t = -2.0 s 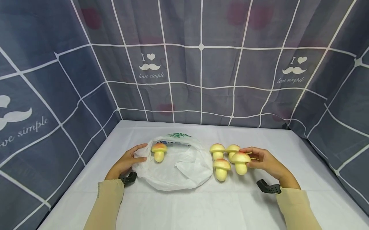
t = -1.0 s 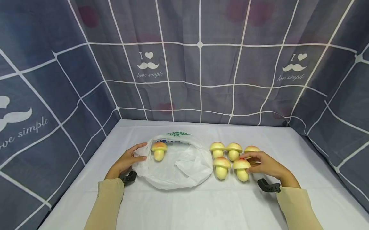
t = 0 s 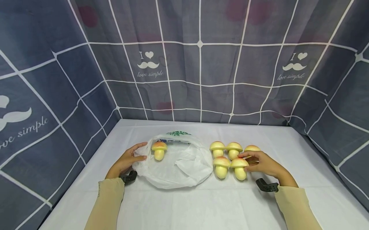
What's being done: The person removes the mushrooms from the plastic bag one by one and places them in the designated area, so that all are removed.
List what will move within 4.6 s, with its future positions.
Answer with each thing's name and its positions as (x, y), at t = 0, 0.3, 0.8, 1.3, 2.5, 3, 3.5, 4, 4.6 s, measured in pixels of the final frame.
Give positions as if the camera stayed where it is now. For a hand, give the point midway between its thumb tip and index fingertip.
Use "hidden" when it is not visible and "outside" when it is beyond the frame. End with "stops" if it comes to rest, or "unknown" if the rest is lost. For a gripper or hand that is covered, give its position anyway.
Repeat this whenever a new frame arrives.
right hand: (242, 165) (242, 165) (242, 164) (243, 160) (235, 151) (226, 150) (216, 150) (210, 151) (201, 153)

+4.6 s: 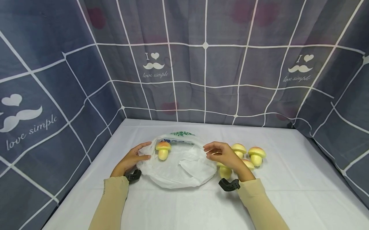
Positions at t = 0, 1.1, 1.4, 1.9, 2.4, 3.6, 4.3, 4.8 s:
right hand: (205, 153) (184, 150) (180, 148) (175, 147) (172, 147) (162, 148) (166, 148) (168, 148)

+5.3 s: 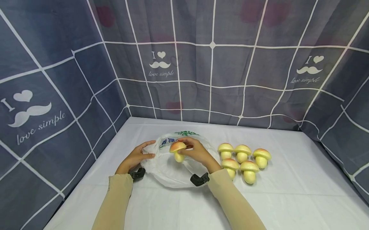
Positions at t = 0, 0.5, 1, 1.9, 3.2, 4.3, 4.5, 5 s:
yellow toy mushroom with reddish cap: (178, 151) (184, 153) (192, 155) (212, 155) (237, 157) (260, 162) (263, 162) (267, 164)
right hand: (176, 147) (182, 150) (191, 152) (213, 153) (240, 154) (263, 158) (265, 159) (271, 162)

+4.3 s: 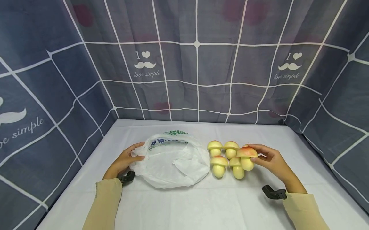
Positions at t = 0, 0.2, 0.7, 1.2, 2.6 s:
yellow toy mushroom with reddish cap: (247, 157) (250, 157) (254, 159) (258, 166) (256, 169)
right hand: (250, 153) (252, 154) (257, 157) (261, 163) (258, 167)

